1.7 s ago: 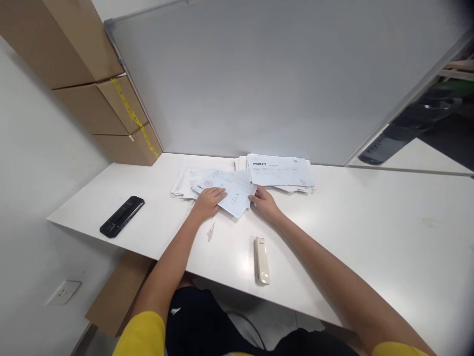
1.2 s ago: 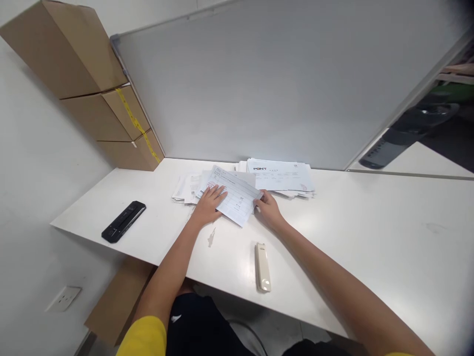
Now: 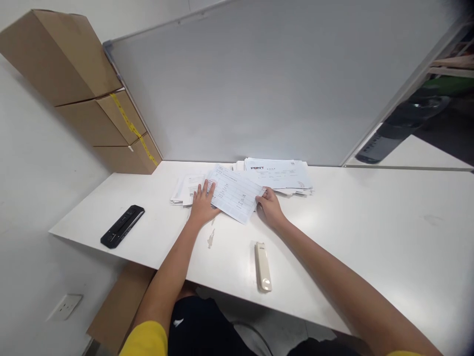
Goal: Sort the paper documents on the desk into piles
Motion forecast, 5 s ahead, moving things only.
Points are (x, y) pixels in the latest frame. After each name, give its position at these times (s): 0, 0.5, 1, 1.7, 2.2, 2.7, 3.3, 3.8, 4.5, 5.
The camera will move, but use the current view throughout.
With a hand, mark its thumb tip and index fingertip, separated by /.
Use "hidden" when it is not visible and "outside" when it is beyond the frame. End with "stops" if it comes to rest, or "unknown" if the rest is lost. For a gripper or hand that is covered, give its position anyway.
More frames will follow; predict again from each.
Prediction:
light blue forms with table and red stamp: (236, 194) (235, 194) (232, 192) (235, 193) (238, 191) (246, 189) (306, 346) (328, 345) (329, 325) (310, 211)
left hand: (223, 207)/(214, 184) (223, 206)/(212, 183) (219, 204)/(210, 182) (218, 207)/(213, 183) (214, 200)/(213, 190) (221, 203)/(221, 198) (225, 204)/(227, 211) unknown
right hand: (255, 197)/(257, 189) (256, 196)/(258, 190) (254, 196)/(256, 188) (258, 194)/(259, 187) (263, 193)/(267, 189) (260, 195)/(260, 187) (345, 328)/(326, 301) (371, 350)/(351, 319) (367, 321)/(348, 294) (341, 215)/(335, 201)

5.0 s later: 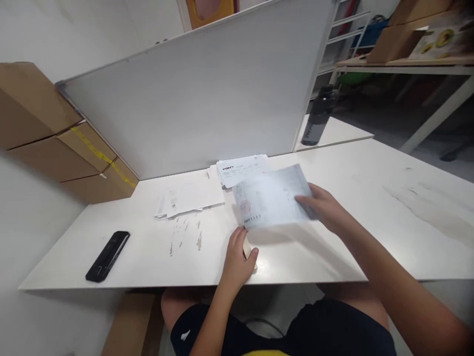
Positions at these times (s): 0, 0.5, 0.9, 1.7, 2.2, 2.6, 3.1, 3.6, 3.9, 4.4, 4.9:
light blue forms with table and red stamp: (273, 196) (246, 171) stops
light blue sheets with red stamp: hidden hidden hidden (190, 197) (162, 186) (155, 210) (223, 201) (232, 201) (229, 204) (229, 201) (232, 200)
left hand: (253, 248)/(248, 228) (254, 256)/(246, 229) (247, 249)/(240, 226) (187, 210)/(189, 204) (159, 209)/(164, 215) (158, 217)/(163, 220) (226, 221)/(222, 216) (214, 214)/(205, 207) (211, 212)/(202, 206) (209, 208)/(205, 207) (211, 212)/(211, 210)
right hand: (292, 193)/(288, 183) (273, 175)/(278, 167) (267, 180)/(269, 173) stops

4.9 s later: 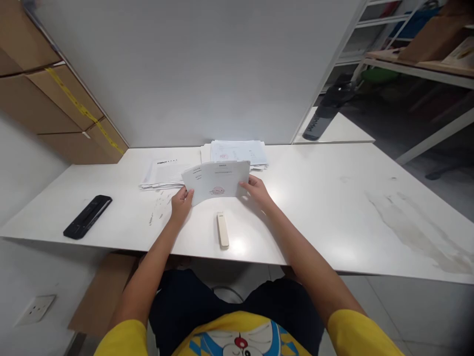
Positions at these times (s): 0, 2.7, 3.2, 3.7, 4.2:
light blue sheets with red stamp: (216, 181) (238, 153) stops
white sheet with black logo: (164, 171) (212, 188) (222, 176) (230, 179) (225, 157)
light blue cover sheets with red stamp: hidden (169, 176) (169, 176) (202, 182) (218, 181)
left hand: (194, 189)/(194, 188) (218, 198)/(230, 191) (172, 185)/(174, 181) (206, 198)/(213, 190) (219, 204)/(215, 181)

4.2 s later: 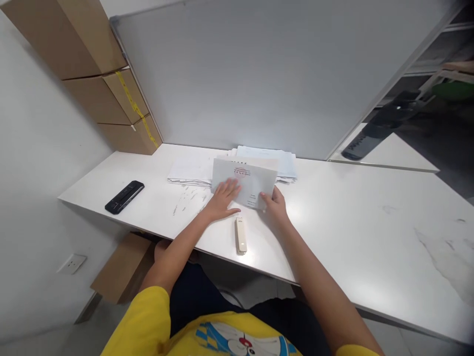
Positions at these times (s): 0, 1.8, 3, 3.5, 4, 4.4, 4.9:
light blue cover sheets with red stamp: (244, 184) (248, 186) (287, 279) (293, 270) (269, 161) (260, 161) (265, 159)
white paper sheets: hidden hidden (204, 166) (204, 166) (198, 165) (199, 166) (227, 186)
left hand: (240, 206)/(239, 184) (212, 178)/(217, 185) (234, 199)/(238, 195) (272, 231)/(278, 229) (208, 183)/(208, 182) (204, 182)/(211, 176) (238, 201)/(247, 196)
right hand: (260, 192)/(260, 185) (274, 192)/(274, 188) (325, 301)/(328, 285) (338, 295)/(340, 278) (292, 173)/(294, 165) (268, 174)/(270, 167) (255, 191)/(247, 184)

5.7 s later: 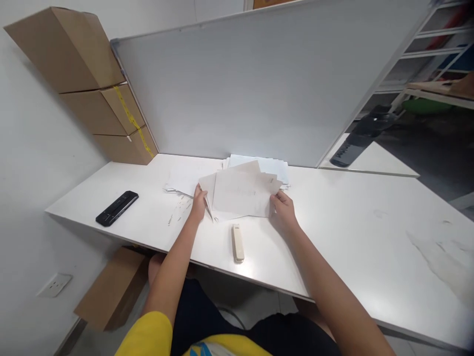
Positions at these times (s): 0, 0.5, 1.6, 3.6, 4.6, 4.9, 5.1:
white paper sheets: (241, 191) (257, 191) (260, 188) hidden (255, 169) stops
white paper sheets: hidden (199, 179) (188, 188) (188, 188) (195, 201) (233, 204) (234, 199)
left hand: (210, 190)/(209, 181) (184, 181)/(187, 182) (217, 187)/(220, 188) (251, 236)/(253, 229) (179, 207)/(183, 213) (199, 202)/(200, 210) (200, 198)/(204, 207)
right hand: (271, 197)/(268, 194) (281, 197)/(279, 195) (284, 204)/(279, 201) unknown

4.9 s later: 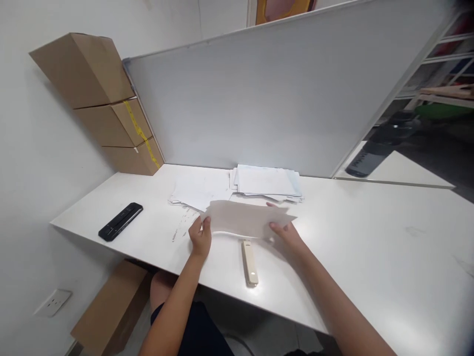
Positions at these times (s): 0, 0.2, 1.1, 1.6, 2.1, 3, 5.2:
white paper sheets: (244, 219) (245, 212) (243, 215) (243, 215) (262, 210) (323, 340) hidden
left hand: (207, 216)/(207, 224) (208, 212)/(211, 220) (212, 213)/(210, 227) (210, 212)/(212, 221) (215, 212)/(222, 210) (275, 278)/(287, 263) (212, 214)/(217, 202)

